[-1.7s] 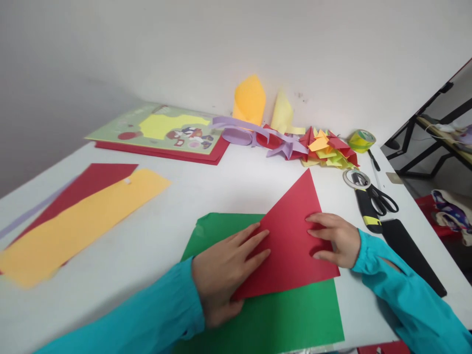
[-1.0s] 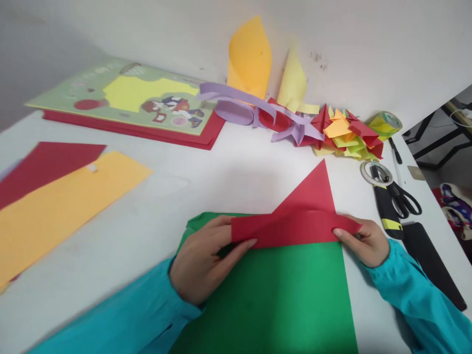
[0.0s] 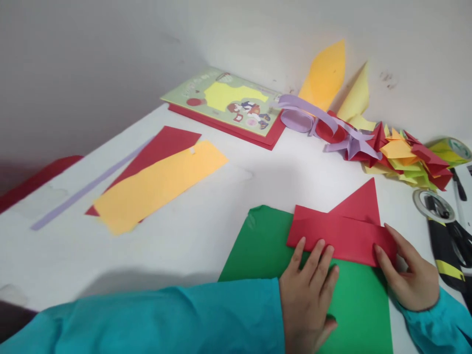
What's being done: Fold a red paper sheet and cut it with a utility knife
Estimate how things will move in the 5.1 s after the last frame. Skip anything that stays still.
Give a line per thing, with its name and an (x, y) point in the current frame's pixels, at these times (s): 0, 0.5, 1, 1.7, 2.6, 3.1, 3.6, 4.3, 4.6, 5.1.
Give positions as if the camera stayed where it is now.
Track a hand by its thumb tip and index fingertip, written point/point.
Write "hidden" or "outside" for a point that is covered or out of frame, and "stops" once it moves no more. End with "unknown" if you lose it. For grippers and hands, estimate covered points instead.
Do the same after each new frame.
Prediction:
red paper sheet with a pointed corner: (347, 229) (347, 229) (341, 228) (343, 226) (356, 223) (357, 217) (360, 217) (355, 215) stops
left hand: (341, 323)/(339, 267) (339, 326)/(339, 267) (333, 324)/(337, 262) (346, 283)/(357, 250) (334, 276)/(364, 261) (333, 258)/(358, 258) (335, 257)/(361, 258) (329, 256)/(355, 250) (331, 267)/(359, 255) (331, 268)/(358, 256)
right hand: (377, 247)/(388, 226) (374, 247)/(375, 228) (373, 244)/(370, 229) (366, 247)/(367, 227) (374, 249)/(371, 222) (368, 253)/(370, 222) (370, 250)/(372, 220) (364, 255)/(369, 221) (365, 256)/(368, 222) (368, 251)/(367, 224)

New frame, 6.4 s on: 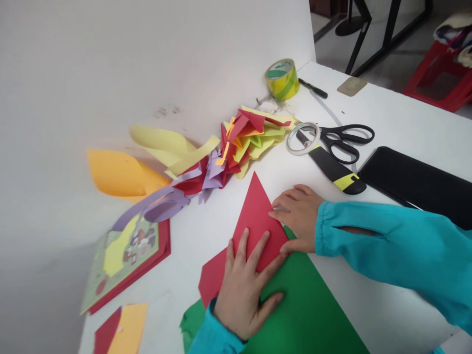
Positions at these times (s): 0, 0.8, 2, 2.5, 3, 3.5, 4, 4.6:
red paper sheet with a pointed corner: (249, 229) (247, 229) (247, 244) (253, 239) (255, 242) (264, 245) (247, 260) (237, 273)
left hand: (280, 289)/(286, 252) (287, 296)/(283, 247) (292, 327)/(272, 264) (288, 316)/(275, 261) (247, 327)/(235, 279) (227, 343)/(191, 297) (250, 320)/(248, 272) (246, 303)/(243, 271)
right hand: (279, 249)/(270, 214) (287, 251)/(259, 227) (279, 265)/(274, 262) (282, 262)/(284, 260) (286, 257)/(287, 258) (299, 243)/(297, 254) (276, 289)/(264, 287) (249, 329)/(242, 310)

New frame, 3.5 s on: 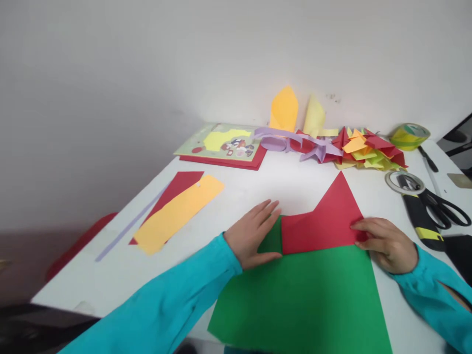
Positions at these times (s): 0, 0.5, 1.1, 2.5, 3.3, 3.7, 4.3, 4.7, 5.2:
red paper sheet with a pointed corner: (330, 221) (328, 219) (322, 221) (317, 224) (310, 228) stops
left hand: (280, 254)/(284, 208) (303, 255)/(313, 227) (302, 244)/(311, 224) (297, 231)/(308, 214) (280, 218)/(287, 215) (281, 261)/(291, 258) (281, 269)/(287, 268) (277, 267)/(282, 264) (283, 264)/(294, 263)
right hand: (366, 240)/(353, 247) (342, 252)/(325, 245) (311, 259)/(299, 245) (312, 237)/(308, 213) (305, 233)/(324, 222) (316, 238)/(331, 230) (312, 235)/(318, 223) (308, 227)/(320, 224) (306, 227)/(320, 222)

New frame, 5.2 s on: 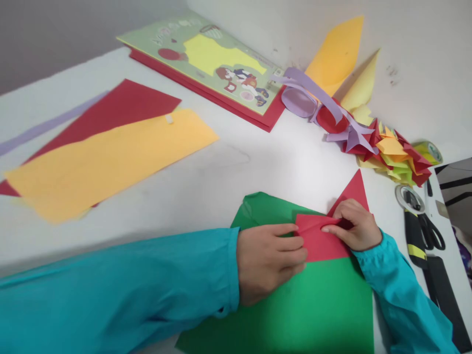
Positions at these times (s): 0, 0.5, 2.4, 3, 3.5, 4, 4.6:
red paper sheet with a pointed corner: (333, 232) (334, 233) (352, 232) (358, 233) (366, 232) stops
left hand: (300, 272)/(308, 269) (292, 270)/(302, 268) (305, 254)/(323, 256) (312, 251)/(331, 248) (310, 246)/(325, 242) (331, 255)/(328, 248) (326, 255)/(323, 247)

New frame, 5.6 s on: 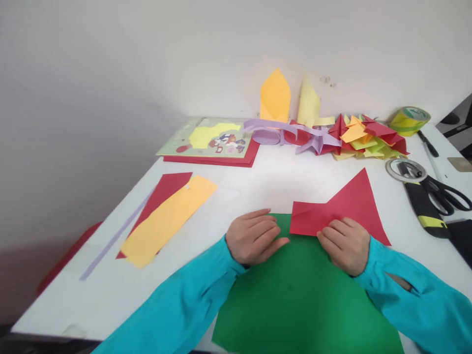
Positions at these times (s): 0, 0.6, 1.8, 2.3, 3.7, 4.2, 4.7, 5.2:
red paper sheet with a pointed corner: (345, 211) (329, 216) (323, 216) (316, 217) (295, 217) stops
left hand: (286, 237)/(279, 234) (300, 254)/(300, 258) (309, 250)/(306, 252) (306, 248)/(307, 244) (312, 245)/(318, 245) (306, 240)/(313, 241) (318, 252)/(321, 252) (316, 254)/(321, 253)
right hand: (319, 235)/(322, 241) (306, 253)/(308, 257) (312, 246)/(312, 247) (314, 242)/(322, 250) (318, 248)/(336, 246) (322, 248)/(330, 239) (316, 255)/(326, 254) (318, 252)/(324, 257)

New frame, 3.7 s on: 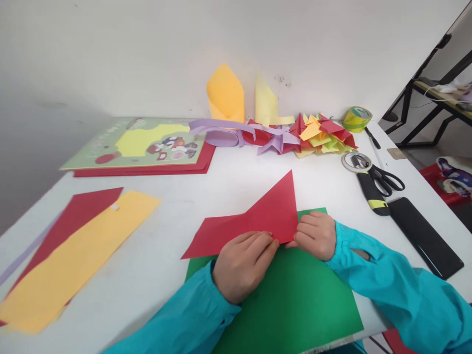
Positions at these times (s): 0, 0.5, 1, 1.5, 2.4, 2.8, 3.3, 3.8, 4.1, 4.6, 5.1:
red paper sheet with a pointed corner: (257, 221) (256, 220) (257, 221) (257, 221) (284, 205) (294, 211) (298, 202) (293, 202) (288, 207) (285, 204) (284, 204)
left hand: (273, 248)/(281, 245) (267, 243)/(276, 242) (280, 253)/(284, 252) (279, 255)/(285, 253) (255, 232)/(261, 231) (277, 249)/(281, 244) (253, 235)/(259, 234) (253, 234)/(251, 228) (258, 237)/(266, 237) (274, 243)/(272, 245) (278, 247)/(272, 251)
right hand: (283, 249)/(301, 242) (286, 248)/(294, 237) (281, 256)/(291, 252) (282, 253)/(289, 256) (296, 222)/(300, 223) (287, 244)/(283, 242) (305, 227)/(296, 227) (306, 229)/(296, 227) (303, 226)/(295, 226) (286, 241)/(276, 240) (284, 244)/(276, 245)

